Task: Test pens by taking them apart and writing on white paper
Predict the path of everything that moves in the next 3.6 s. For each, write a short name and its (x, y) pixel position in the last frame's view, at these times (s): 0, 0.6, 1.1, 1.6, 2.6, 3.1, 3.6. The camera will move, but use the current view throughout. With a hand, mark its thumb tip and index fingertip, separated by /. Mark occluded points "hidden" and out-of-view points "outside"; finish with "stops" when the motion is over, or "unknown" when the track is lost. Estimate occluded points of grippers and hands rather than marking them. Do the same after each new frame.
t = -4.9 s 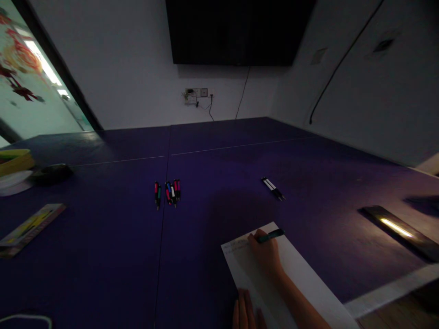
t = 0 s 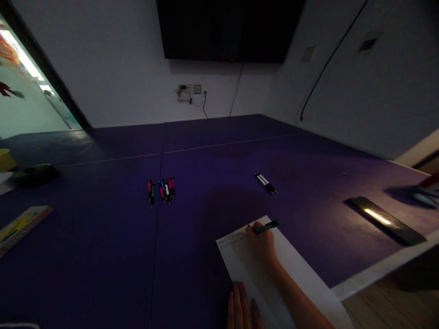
dark green pen: (265, 228) (265, 226) (264, 226) (266, 226) (266, 225) (282, 222) (246, 211)
left hand: (248, 314)/(254, 304) (248, 317)/(254, 303) (246, 312)/(254, 304) (245, 306)/(254, 299) (248, 304)/(251, 292) unknown
right hand: (249, 227)/(253, 235) (249, 228)/(253, 234) (250, 228)/(254, 235) (250, 226)/(253, 233) (250, 227)/(255, 234) (255, 218)/(261, 222) (248, 208)/(246, 224)

